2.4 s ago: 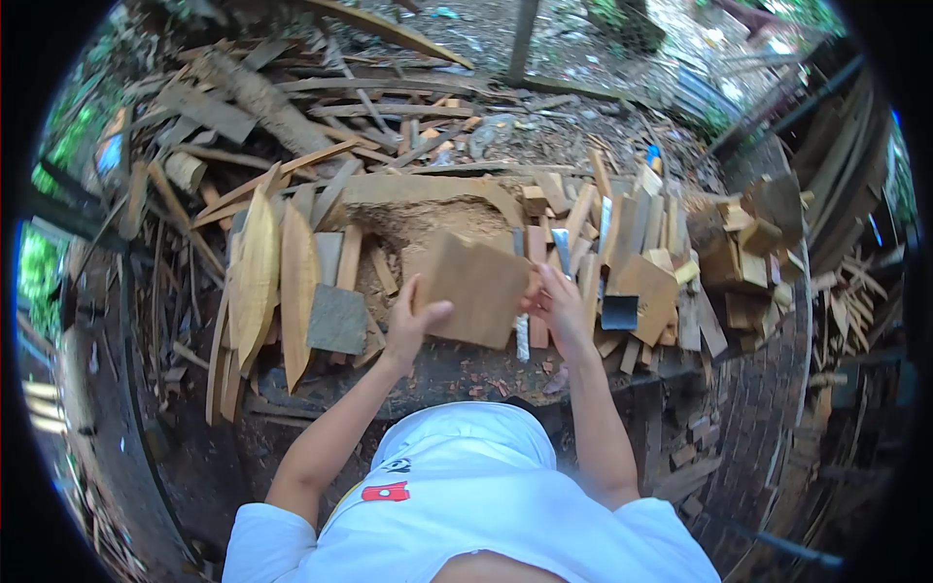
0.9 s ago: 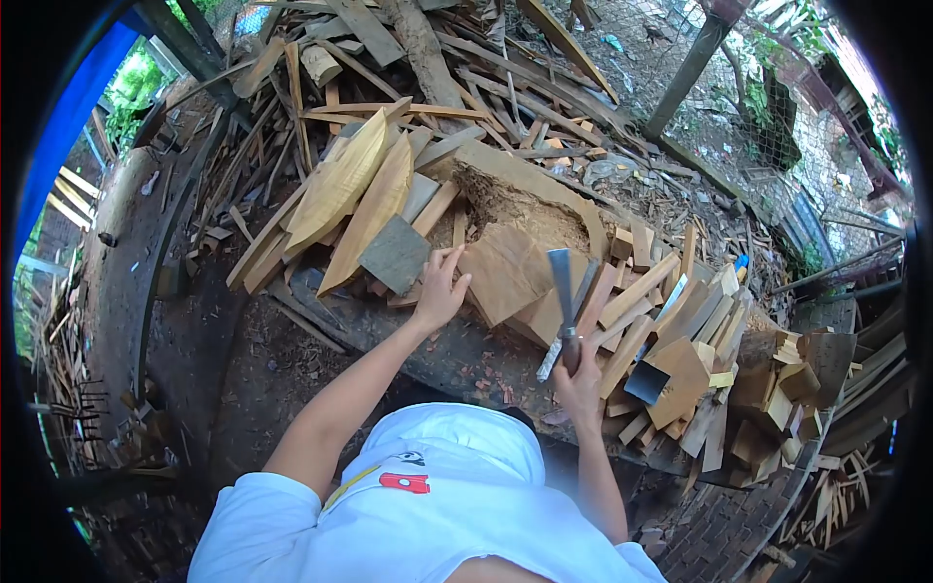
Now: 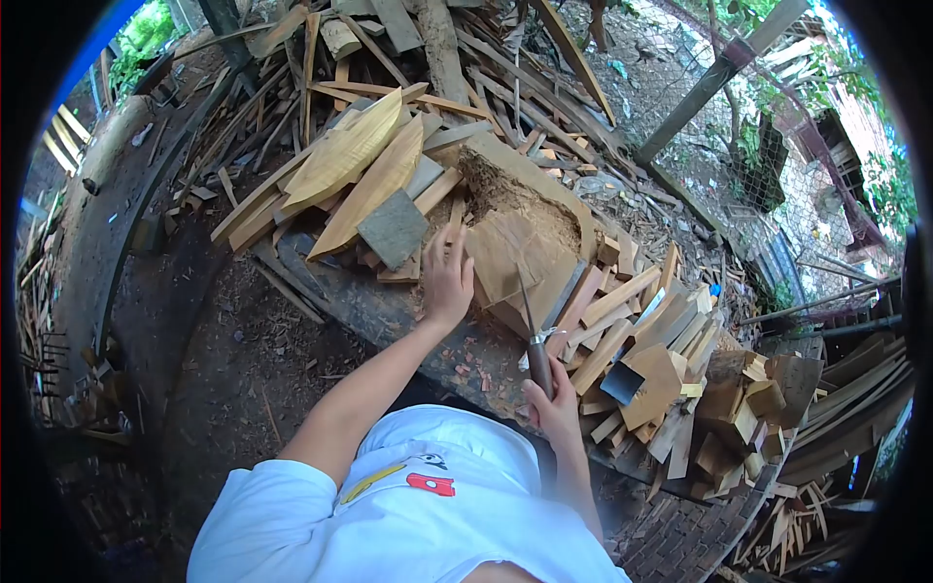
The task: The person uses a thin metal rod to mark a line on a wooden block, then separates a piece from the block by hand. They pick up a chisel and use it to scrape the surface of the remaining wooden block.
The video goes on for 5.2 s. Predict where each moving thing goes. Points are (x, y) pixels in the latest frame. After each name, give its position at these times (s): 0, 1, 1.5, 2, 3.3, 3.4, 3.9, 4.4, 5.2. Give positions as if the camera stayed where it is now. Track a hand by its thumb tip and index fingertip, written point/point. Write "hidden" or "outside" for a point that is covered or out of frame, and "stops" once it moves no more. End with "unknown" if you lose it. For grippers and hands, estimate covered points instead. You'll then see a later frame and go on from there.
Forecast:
wide chisel with dark handle: (532, 329) (530, 336) (527, 321) (522, 316) (510, 279) (512, 282) (510, 278) (512, 273) (522, 320)
left hand: (476, 263)/(469, 232) (504, 261)/(503, 243) (472, 247)/(471, 238) (472, 247)/(468, 235) (477, 258)/(456, 237) (477, 256)/(458, 236) (487, 275)/(468, 245) (490, 283)/(468, 250) (493, 299)/(473, 266)
right hand: (532, 381)/(547, 350) (528, 389)/(552, 358) (528, 371)/(548, 339) (529, 364)/(545, 332) (520, 329)/(534, 296) (524, 337)/(539, 303) (519, 333)/(536, 298) (524, 323)/(538, 290) (533, 367)/(546, 330)

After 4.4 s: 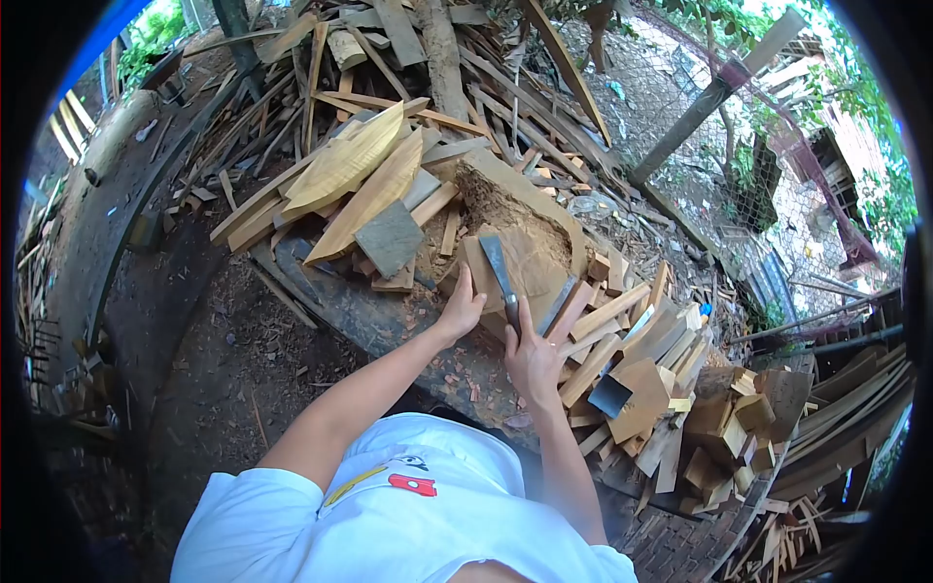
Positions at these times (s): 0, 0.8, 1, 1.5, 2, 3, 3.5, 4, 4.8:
wide chisel with dark handle: (503, 283) (511, 329) (493, 289) (495, 294) (496, 299) (494, 292) (511, 297) (509, 286) (516, 302)
left hand: (482, 293)/(461, 261) (483, 309)/(465, 277) (482, 310)/(465, 279) (481, 305)/(466, 279) (481, 303)/(466, 279) (482, 304)/(467, 276) (482, 305)/(468, 279) (475, 268)/(456, 235) (475, 270)/(459, 233)
right hand: (513, 332)/(528, 300) (521, 375)/(535, 339) (509, 339)/(520, 303) (514, 348)/(523, 312) (510, 343)/(519, 309) (507, 343)/(518, 308) (519, 347)/(533, 312) (518, 340)/(532, 304) (522, 346)/(539, 310)

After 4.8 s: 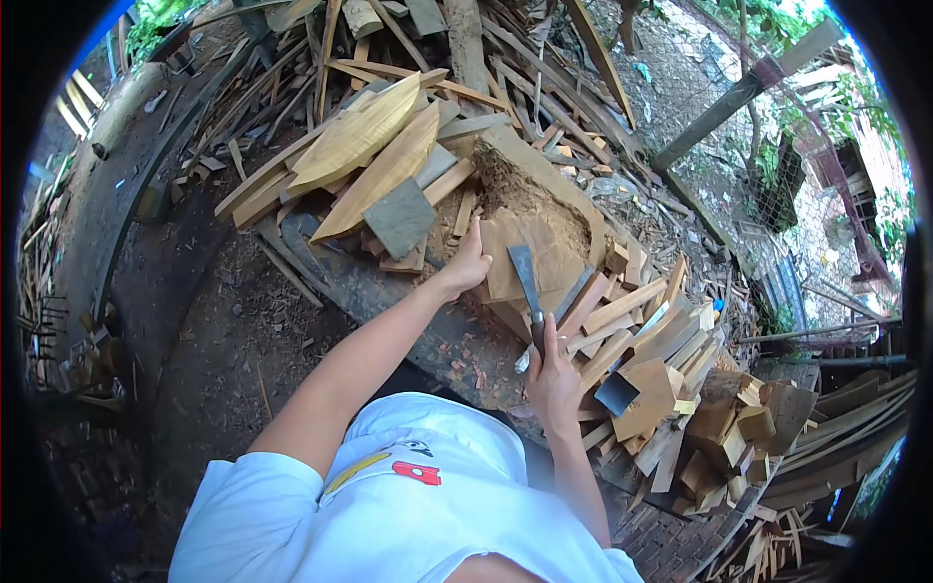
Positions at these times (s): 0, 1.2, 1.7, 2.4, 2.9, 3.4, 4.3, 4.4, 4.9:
wide chisel with dark handle: (531, 299) (520, 308) (521, 302) (516, 299) (517, 302) (513, 277) (519, 293) (520, 277) (519, 272)
left hand: (489, 258)/(474, 217) (487, 254)/(478, 214) (486, 254)/(477, 215) (489, 256)/(477, 217) (481, 253)/(476, 215) (487, 257)/(473, 216) (491, 263)/(492, 221) stops
right hand: (533, 345)/(554, 309) (523, 354)/(544, 317) (524, 349)/(544, 312) (520, 351)/(539, 313) (523, 350)/(540, 312) (519, 334)/(537, 299) (515, 353)/(540, 317) (516, 338)/(542, 302) (515, 331)/(540, 295)

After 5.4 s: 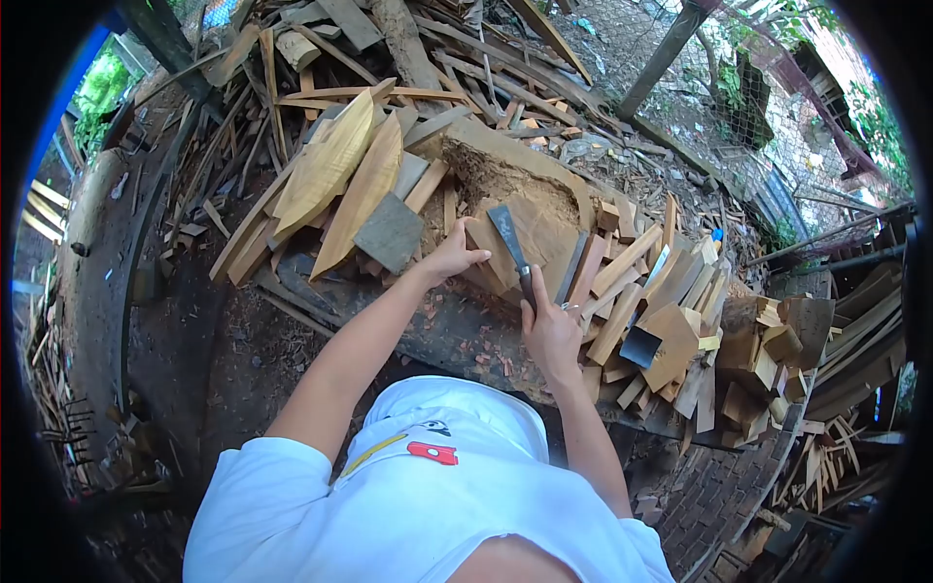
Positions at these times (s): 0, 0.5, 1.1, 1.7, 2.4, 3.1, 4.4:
wide chisel with dark handle: (516, 255) (516, 257) (520, 270) (512, 257) (516, 272) (519, 286) (520, 259)
right hand: (528, 310)/(540, 270) (531, 311)/(541, 271) (532, 321)/(542, 282) (527, 315)/(536, 275) (529, 323)/(539, 281) (532, 335)/(542, 295) (534, 313)/(547, 274)

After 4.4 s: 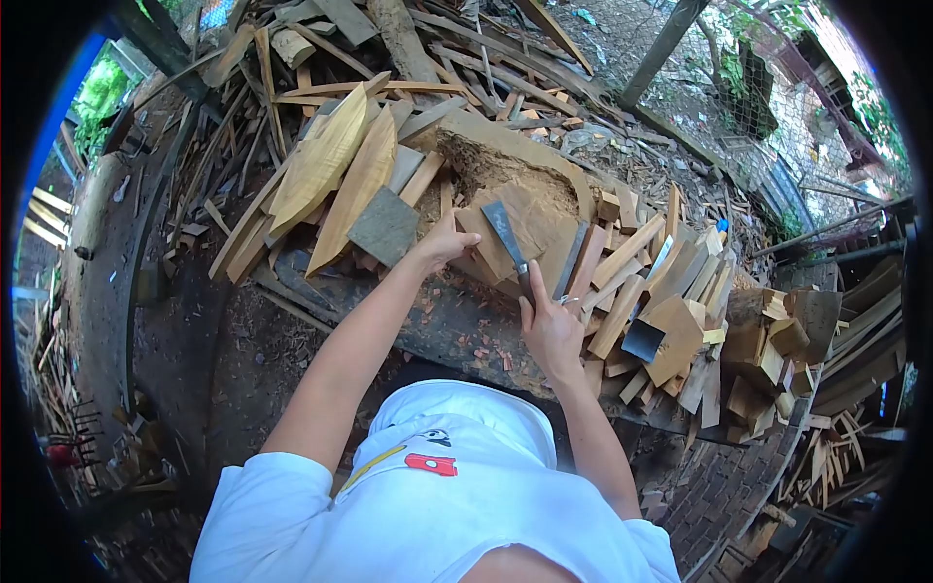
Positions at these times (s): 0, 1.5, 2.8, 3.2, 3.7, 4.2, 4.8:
wide chisel with dark handle: (513, 251) (513, 256) (510, 263) (504, 247) (519, 266) (532, 276) (550, 294)
right hand: (528, 306)/(541, 266) (532, 311)/(542, 269) (529, 321)/(537, 278) (521, 304)/(530, 263) (538, 322)/(549, 282) (550, 334)/(561, 293) (563, 343)/(574, 301)

